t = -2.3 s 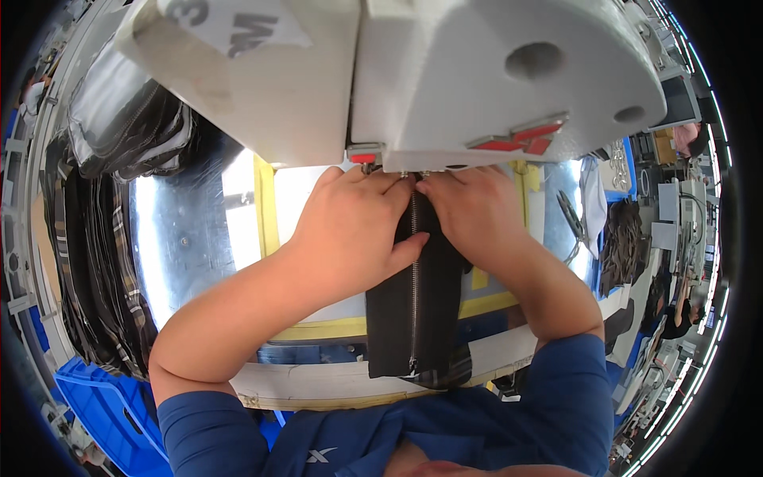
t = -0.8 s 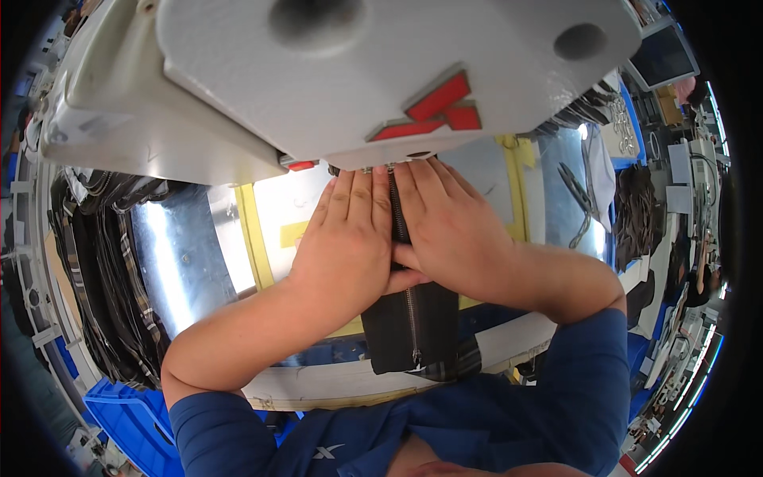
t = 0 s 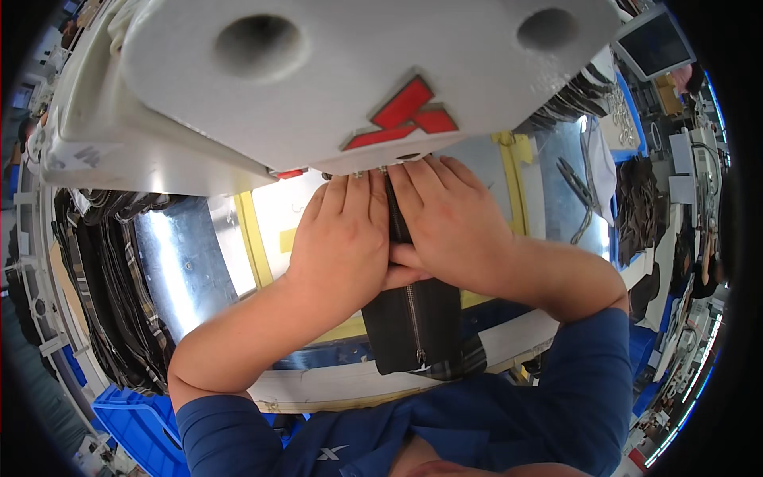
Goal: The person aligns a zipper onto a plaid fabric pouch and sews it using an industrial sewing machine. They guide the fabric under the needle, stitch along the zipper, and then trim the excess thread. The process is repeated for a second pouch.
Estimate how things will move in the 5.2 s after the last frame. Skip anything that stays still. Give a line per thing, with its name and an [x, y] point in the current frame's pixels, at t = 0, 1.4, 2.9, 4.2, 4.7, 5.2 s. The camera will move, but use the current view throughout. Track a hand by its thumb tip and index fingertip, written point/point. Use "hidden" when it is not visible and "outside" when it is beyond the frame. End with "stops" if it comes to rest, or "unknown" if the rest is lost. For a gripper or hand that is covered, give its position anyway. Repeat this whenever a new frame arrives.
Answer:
black fabric panel with zipper: [409, 284] [427, 334] stops
grey-lined fabric pouch piece: hidden [352, 271] [392, 276] [392, 279] [390, 279] [387, 255]
left hand: [415, 270]/[377, 166] [366, 276]/[351, 261] [362, 223]/[362, 213] [370, 235]/[365, 222] [367, 229]/[366, 222] [347, 194]/[338, 194]
right hand: [396, 244]/[398, 165] [388, 290]/[361, 231] [394, 226]/[397, 215] [395, 228]/[395, 219] [391, 220]/[391, 215] [392, 184]/[399, 180]

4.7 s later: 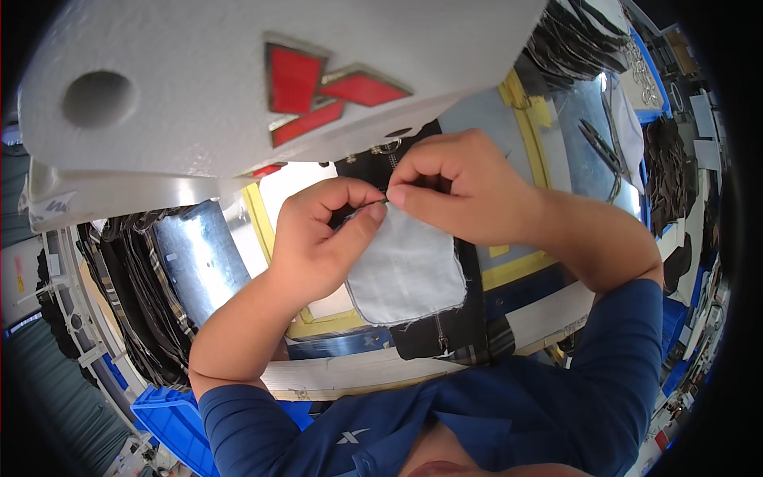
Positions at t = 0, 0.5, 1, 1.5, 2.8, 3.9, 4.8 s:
grey-lined fabric pouch piece: [405, 262] [404, 237] [392, 206] [385, 202] [393, 194] [408, 196] [403, 184]
left hand: [378, 212]/[377, 204] [356, 176]/[348, 177] [340, 151]/[333, 131] [341, 144]/[338, 125] [341, 149]/[332, 127] [357, 261]/[372, 189] [368, 245]/[408, 188]
right hand: [402, 200]/[402, 195] [400, 162]/[408, 157] [395, 122]/[409, 119] [400, 114]/[412, 113] [419, 112]/[427, 111] [414, 114]/[423, 110] [407, 126]/[390, 109]

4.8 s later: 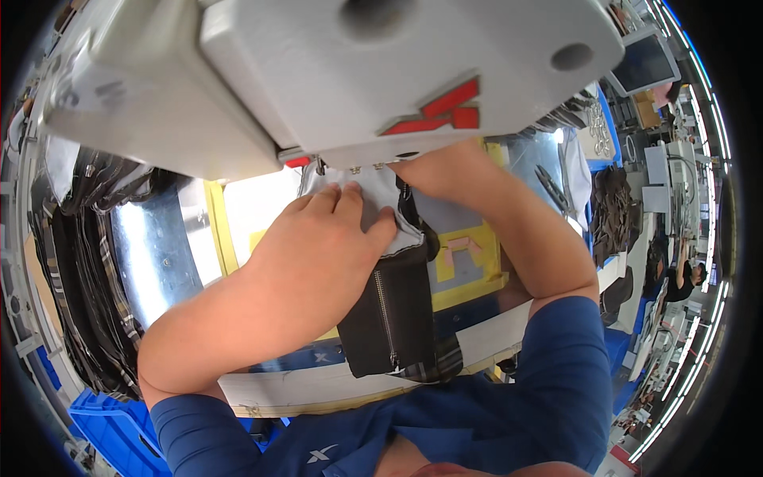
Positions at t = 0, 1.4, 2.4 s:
left hand: [337, 259]/[381, 208] [353, 272]/[396, 220] [385, 271]/[383, 216]
right hand: [386, 153]/[372, 135] [388, 151]/[379, 128] [394, 155]/[402, 145]

